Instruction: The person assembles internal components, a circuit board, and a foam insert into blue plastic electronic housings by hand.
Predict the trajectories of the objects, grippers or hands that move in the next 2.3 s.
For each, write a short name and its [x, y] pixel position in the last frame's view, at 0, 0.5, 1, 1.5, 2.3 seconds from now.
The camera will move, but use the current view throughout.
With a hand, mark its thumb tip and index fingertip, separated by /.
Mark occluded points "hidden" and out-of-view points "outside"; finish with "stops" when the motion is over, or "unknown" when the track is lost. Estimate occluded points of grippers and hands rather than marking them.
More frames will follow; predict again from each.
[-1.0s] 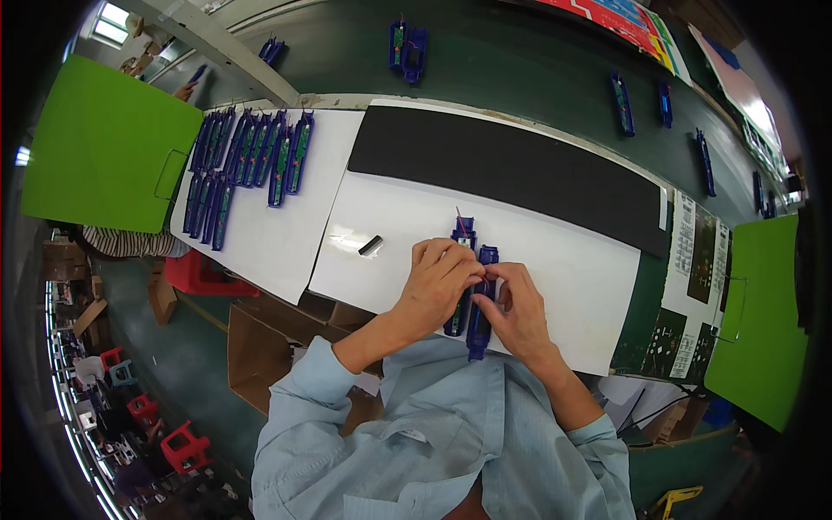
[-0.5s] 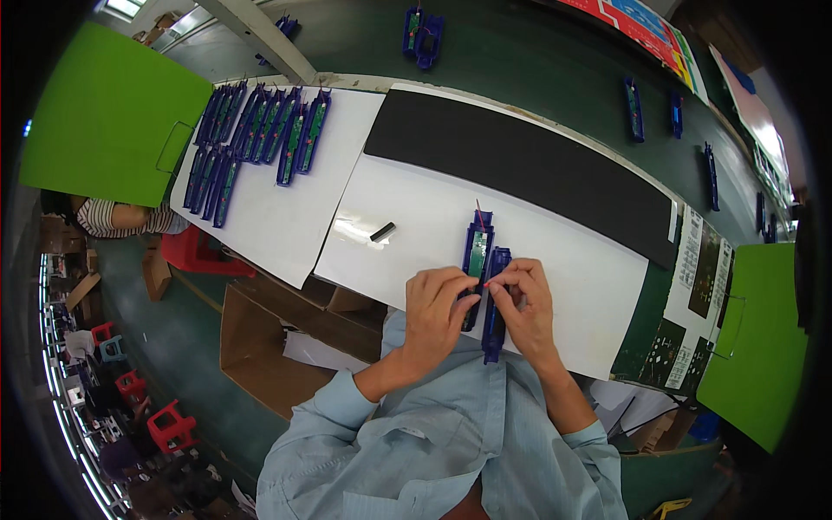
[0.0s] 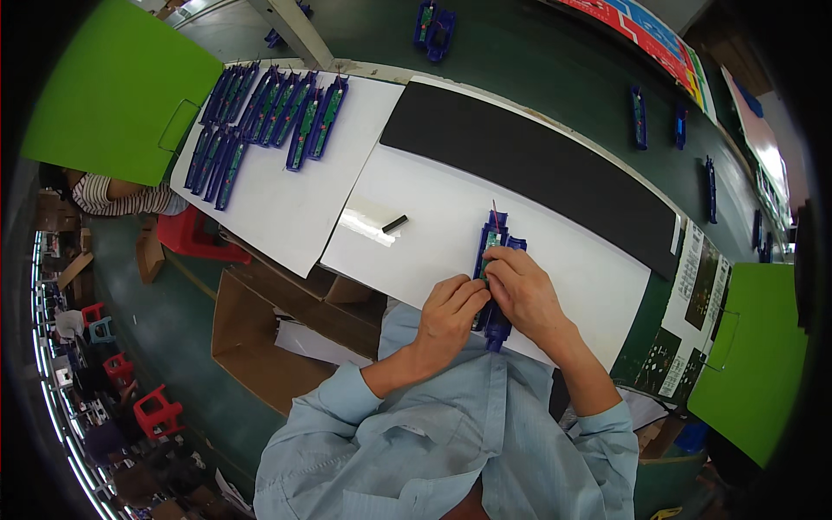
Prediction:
blue housing with green circuit board: [487, 269] [492, 273] [493, 274] [496, 270] [508, 55]
blue housing cover: [506, 296] [510, 300] [510, 300] [516, 298] [530, 65]
left hand: [476, 307]/[485, 290] [492, 343]/[489, 318] [493, 344]/[490, 319] [489, 346]/[487, 323] [569, 116]/[574, 101]
right hand: [492, 279]/[492, 274] [498, 287]/[501, 286] [496, 293]/[497, 290] [509, 340]/[523, 287] [632, 103]/[649, 92]

